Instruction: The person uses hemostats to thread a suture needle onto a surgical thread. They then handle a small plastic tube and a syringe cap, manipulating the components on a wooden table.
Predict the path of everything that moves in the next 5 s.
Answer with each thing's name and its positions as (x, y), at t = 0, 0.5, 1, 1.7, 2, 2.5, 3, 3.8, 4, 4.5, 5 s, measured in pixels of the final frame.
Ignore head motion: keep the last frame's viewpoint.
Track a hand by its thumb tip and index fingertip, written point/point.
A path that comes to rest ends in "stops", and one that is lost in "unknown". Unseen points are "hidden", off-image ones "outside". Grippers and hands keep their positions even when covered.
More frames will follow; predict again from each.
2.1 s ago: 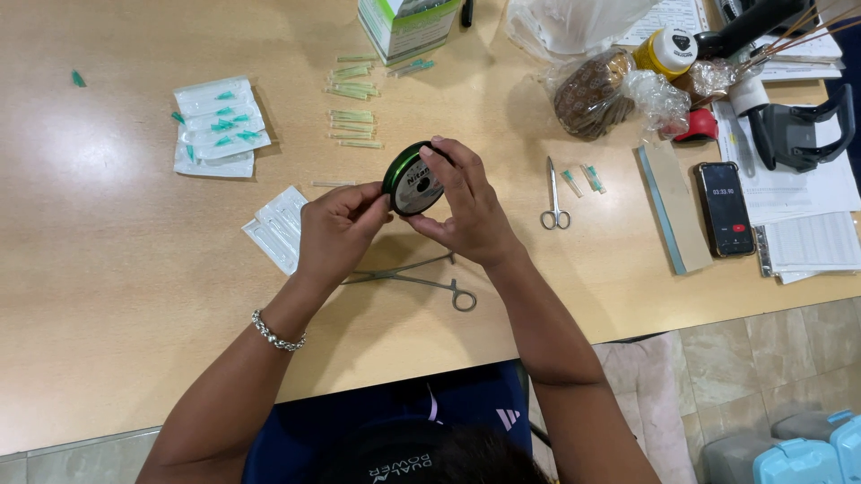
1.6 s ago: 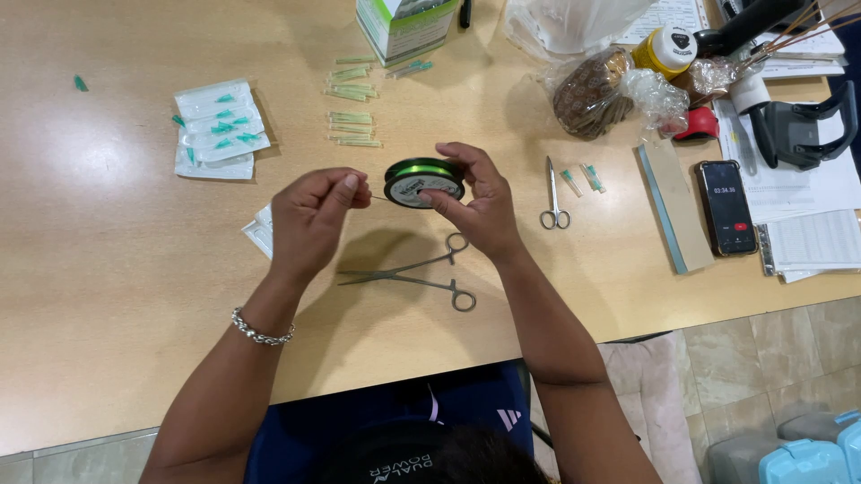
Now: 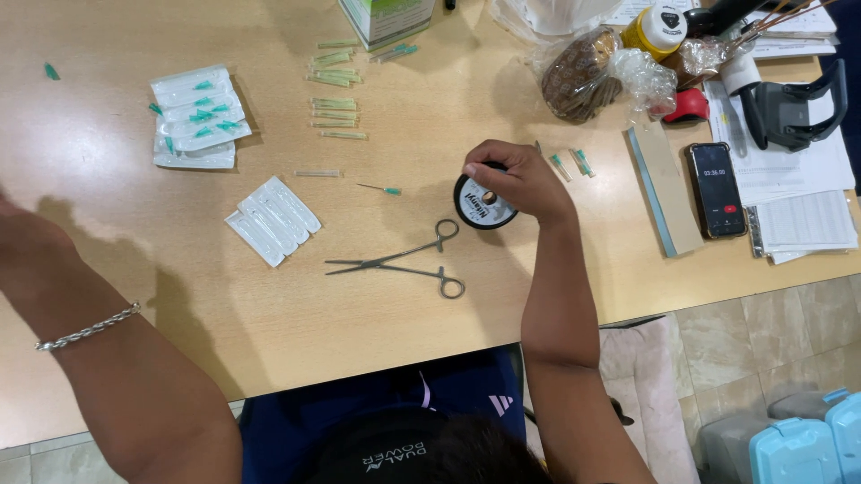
black spool of green nylon line: (486, 196) (469, 204) (480, 162) stops
small steel scissors: (538, 148) (538, 148) (538, 148) (551, 171) (541, 160) (458, 176) (530, 169) (516, 171) stops
hypodermic needle with green hub: (386, 190) (386, 190) (386, 190) (386, 190) (386, 190) (386, 190) (386, 190) (386, 190) (386, 190) (386, 190) (371, 173)
left hand: (41, 137)/outside (440, 184)/(444, 160) (433, 160)/(432, 159) (429, 157)/(428, 158) (426, 154)/(427, 154) (429, 155)/(428, 155) (385, 88)/(388, 80) (383, 88)/(391, 79) (385, 88)/(390, 85) (378, 99)/(380, 97) (385, 192)/(386, 192)
right hand: (466, 174)/(465, 171) (442, 182)/(443, 177) (456, 139)/(466, 131) (547, 205)/(557, 197) (513, 182)/(521, 185) (446, 184)/(453, 203) (539, 192)/(541, 179) (384, 109)/(375, 96) (386, 105)/(391, 107) (461, 76)/(461, 80) (468, 123)/(469, 120)

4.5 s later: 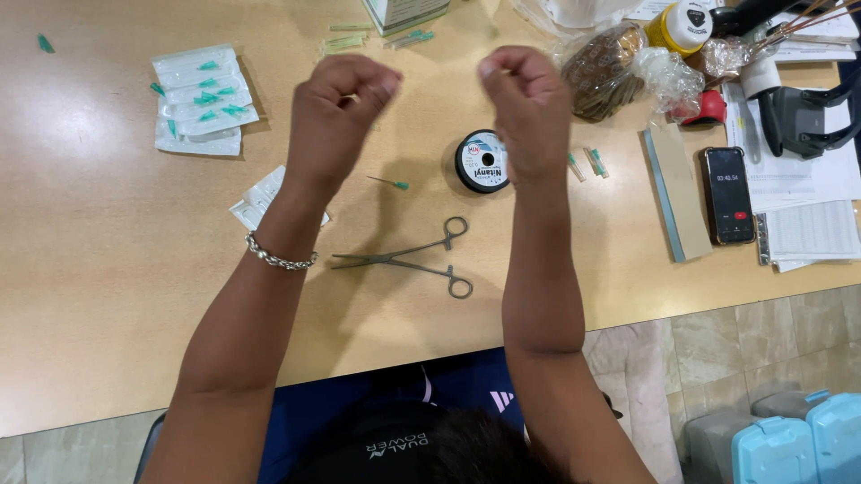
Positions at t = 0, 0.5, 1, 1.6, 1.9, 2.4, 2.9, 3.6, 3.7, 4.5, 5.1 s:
hypodermic needle with green hub: (394, 183) (382, 166) (369, 147) (334, 136) (338, 138) (344, 141) (345, 143) (341, 141) (343, 142) (333, 138) (322, 131)
left hand: (395, 89)/(397, 87) (393, 185)/(394, 184) (367, 155)/(365, 131) (341, 138)/(334, 121) (347, 140)/(338, 123) (353, 142)/(342, 124) (354, 143)/(344, 125) (349, 142)/(340, 126) (350, 143)/(341, 127) (341, 140)/(327, 120) (330, 135)/(310, 113)
right hand: (484, 68)/(484, 73) (485, 118)/(486, 114) (448, 138)/(443, 137) (396, 177)/(399, 173) (392, 178)/(396, 175) (391, 179)/(398, 177) (390, 180)/(399, 178) (386, 175)/(388, 162) (386, 175)/(388, 161) (388, 175)/(403, 161) (387, 177)/(402, 166)

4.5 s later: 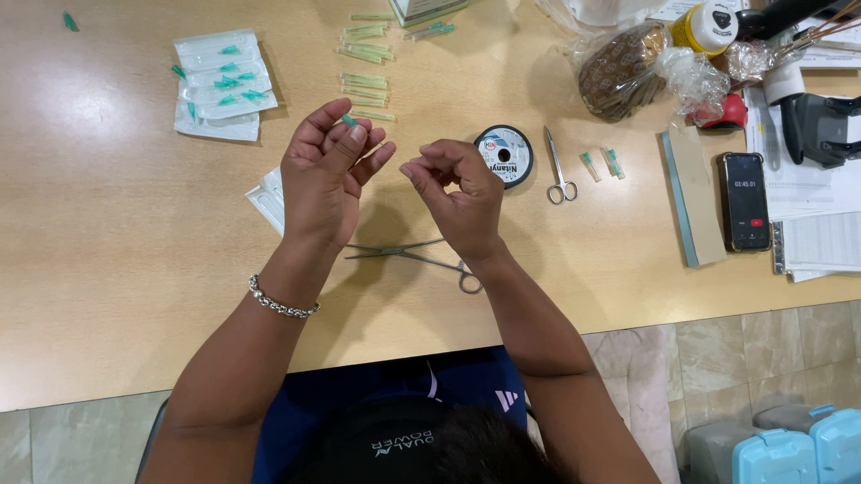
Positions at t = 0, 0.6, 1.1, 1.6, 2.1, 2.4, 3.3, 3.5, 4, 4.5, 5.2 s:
hypodermic needle with green hub: (354, 126) (343, 118) (395, 151) (413, 170) (410, 169) (423, 177) (422, 189) (424, 184) (423, 183) (429, 190) (429, 192)
left hand: (360, 129)/(347, 109) (349, 124)/(330, 101) (397, 156)/(368, 119) (415, 175)/(409, 155) (414, 171)/(406, 155) (426, 184)/(420, 166) (427, 181)/(429, 165) (430, 185)/(432, 172) (427, 186)/(430, 169) (433, 194)/(436, 180) (434, 193)/(438, 176)
right hand: (405, 166)/(422, 152) (405, 168)/(420, 157) (416, 154)/(415, 141) (529, 103)/(517, 110) (437, 142)/(432, 133) (441, 143)/(443, 137) (416, 161)/(418, 144) (421, 160)/(425, 150) (434, 143)/(438, 128) (419, 158)/(423, 156) (426, 143)/(428, 141)

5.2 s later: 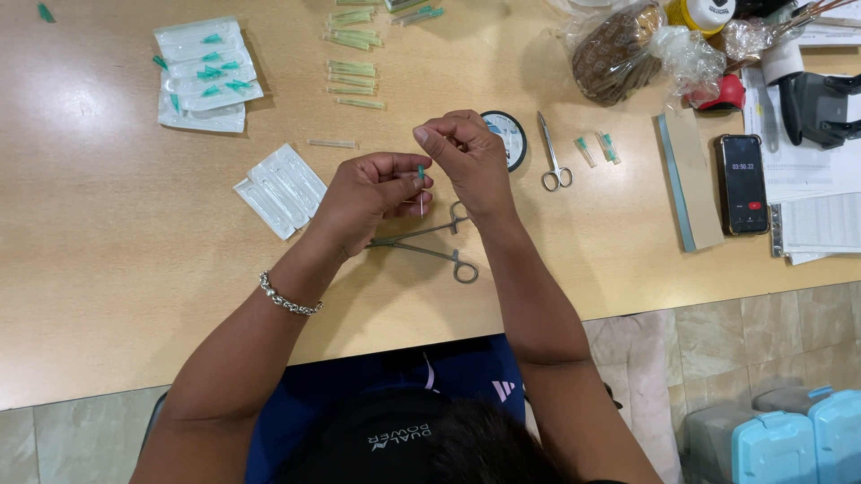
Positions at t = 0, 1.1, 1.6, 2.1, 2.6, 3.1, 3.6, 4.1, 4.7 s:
steel hemostat clamp: (410, 242) (410, 242) (410, 239) (412, 240) (418, 230) (361, 219) (353, 194) (358, 187) (362, 187)
hypodermic needle with green hub: (421, 180) (343, 118) (348, 120) (338, 111) (331, 106) (306, 96) (320, 102) (338, 98) (342, 101)
left hand: (425, 181)/(430, 164) (345, 119)/(340, 101) (352, 123)/(347, 105) (341, 115)/(335, 99) (335, 110)/(324, 96) (312, 100)/(300, 93) (325, 105)/(312, 97) (323, 99)/(325, 93) (325, 100)/(329, 100)
right hand: (416, 130)/(418, 128) (532, 236)/(536, 205) (466, 259)/(447, 223) (470, 256)/(465, 238) (475, 251)/(476, 235) (341, 293)/(359, 261) (331, 259)/(352, 245) (336, 256)/(362, 250) (340, 258)/(366, 250)

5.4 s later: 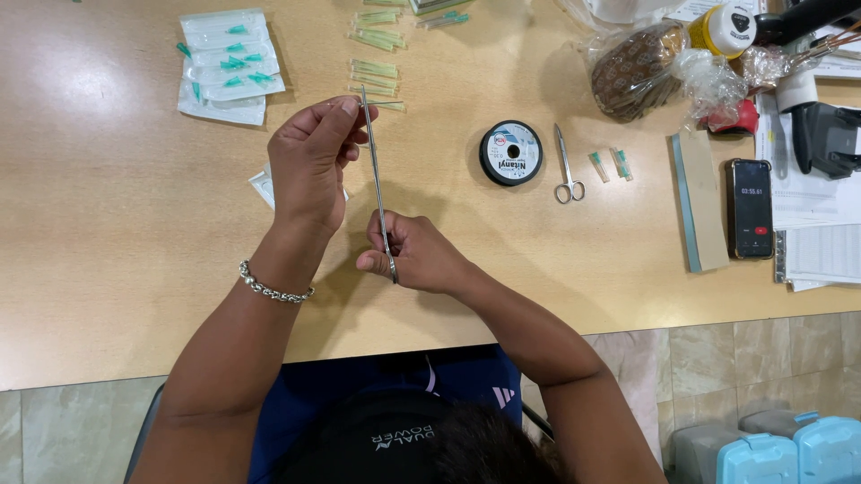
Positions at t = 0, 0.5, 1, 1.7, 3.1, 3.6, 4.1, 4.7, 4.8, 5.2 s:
steel hemostat clamp: (378, 188) (378, 188) (379, 187) (379, 188) (382, 186) (395, 189) (431, 215) stops
hypodermic needle with green hub: (366, 104) (366, 104) (366, 103) (368, 103) (367, 104) (359, 99) (363, 88) (407, 133) (413, 140) (374, 112)
left hand: (354, 104)/(359, 104) (354, 103)/(358, 104) (356, 104)/(359, 103) (355, 103)/(361, 104) (354, 107)/(358, 118) (350, 100)/(358, 98) (344, 92)/(354, 94) (397, 134)/(410, 139) (405, 139)/(418, 146) (363, 114)/(372, 115)
right hand: (355, 258)/(380, 251) (357, 256)/(380, 251) (358, 254)/(380, 251) (358, 253)/(376, 257) (362, 263)/(392, 253) (374, 278)/(402, 236) (472, 255)/(469, 219) (413, 144)/(417, 125) (420, 142)/(421, 129) (526, 103)/(529, 106)

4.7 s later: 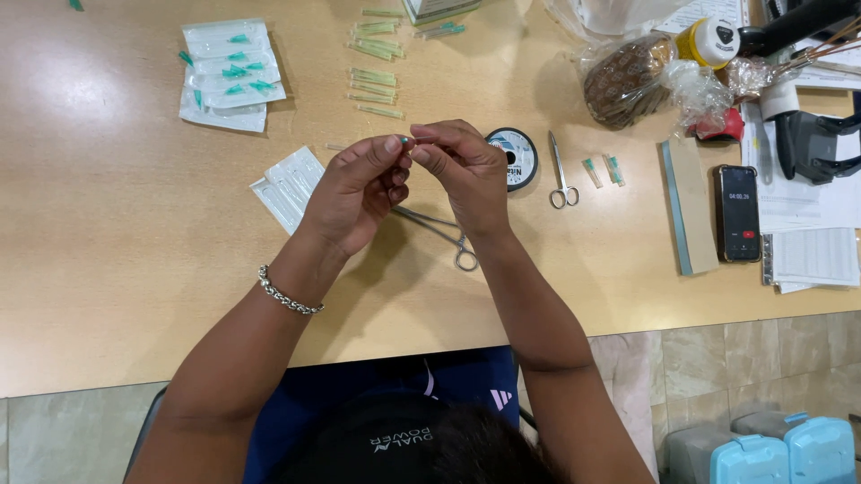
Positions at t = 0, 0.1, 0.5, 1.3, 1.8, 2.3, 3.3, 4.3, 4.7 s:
hypodermic needle with green hub: (406, 140) (412, 146) (375, 120) (336, 129) (313, 134) stops
left hand: (397, 140)/(409, 145) (405, 146)/(417, 152) (364, 121)/(371, 122) (266, 90)/(249, 55) (399, 160)/(396, 163) (390, 170)/(381, 180) (412, 170)/(408, 170) (417, 183)/(416, 177) (418, 186)/(418, 180)
right hand: (412, 151)/(416, 132) (420, 148)/(420, 136) (522, 111)/(524, 114) (440, 137)/(444, 138) (407, 155)/(422, 165) (403, 166)/(415, 173) (429, 149)/(416, 149) (433, 149)/(423, 155) (436, 149)/(435, 156)

